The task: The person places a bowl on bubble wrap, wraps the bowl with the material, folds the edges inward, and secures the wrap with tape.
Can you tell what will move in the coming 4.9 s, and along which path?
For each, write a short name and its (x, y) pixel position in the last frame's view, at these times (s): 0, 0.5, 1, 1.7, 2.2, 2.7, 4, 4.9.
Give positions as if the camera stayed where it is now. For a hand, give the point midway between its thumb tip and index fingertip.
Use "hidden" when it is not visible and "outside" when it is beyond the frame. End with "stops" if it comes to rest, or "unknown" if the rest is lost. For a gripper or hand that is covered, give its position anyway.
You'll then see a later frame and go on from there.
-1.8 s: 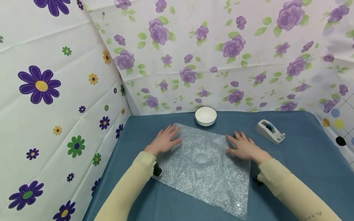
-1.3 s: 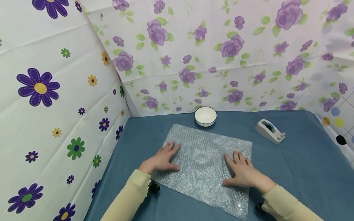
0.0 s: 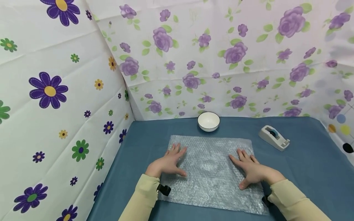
white bowl with dark rim: (209, 122) (209, 122) (209, 122) (209, 122) (208, 122) (208, 122) (212, 124) (212, 143)
right hand: (230, 169) (231, 162) (233, 162) (218, 123) (214, 122) (211, 125) (212, 130) (214, 147)

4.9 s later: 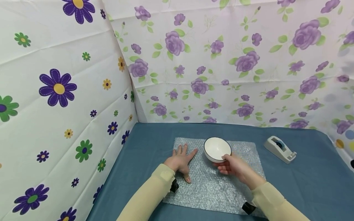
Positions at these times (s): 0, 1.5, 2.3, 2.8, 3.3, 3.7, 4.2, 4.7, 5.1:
white bowl with dark rim: (217, 150) (215, 162) stops
right hand: (219, 154) (219, 164) (221, 160) (234, 161) (235, 173) stops

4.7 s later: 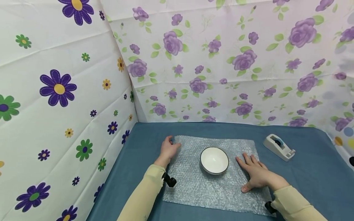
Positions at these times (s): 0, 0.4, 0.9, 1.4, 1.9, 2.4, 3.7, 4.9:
left hand: (174, 139) (175, 141) (177, 145) (176, 144) (176, 143) (175, 143) (185, 142) (210, 155)

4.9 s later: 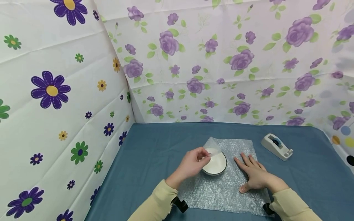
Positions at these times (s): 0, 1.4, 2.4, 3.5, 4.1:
left hand: (208, 156) (217, 178) (209, 166) (204, 162) (204, 162)

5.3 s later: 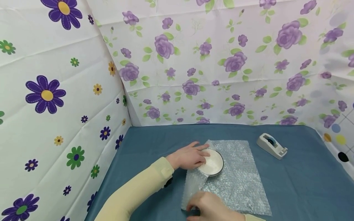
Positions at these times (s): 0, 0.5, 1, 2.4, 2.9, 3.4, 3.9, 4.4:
left hand: (202, 162) (201, 163) (201, 161) (202, 153) (204, 152) (203, 158) (205, 165) (206, 168)
right hand: (184, 211) (199, 180) (210, 170) (213, 154) (213, 155) stops

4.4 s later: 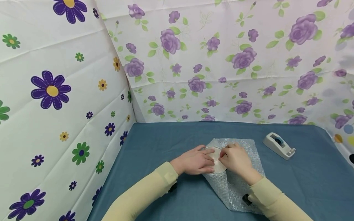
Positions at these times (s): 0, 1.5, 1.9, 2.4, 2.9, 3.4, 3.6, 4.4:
right hand: (219, 157) (266, 204) (265, 204) (264, 200) (262, 193) (255, 175) (250, 171) (235, 162)

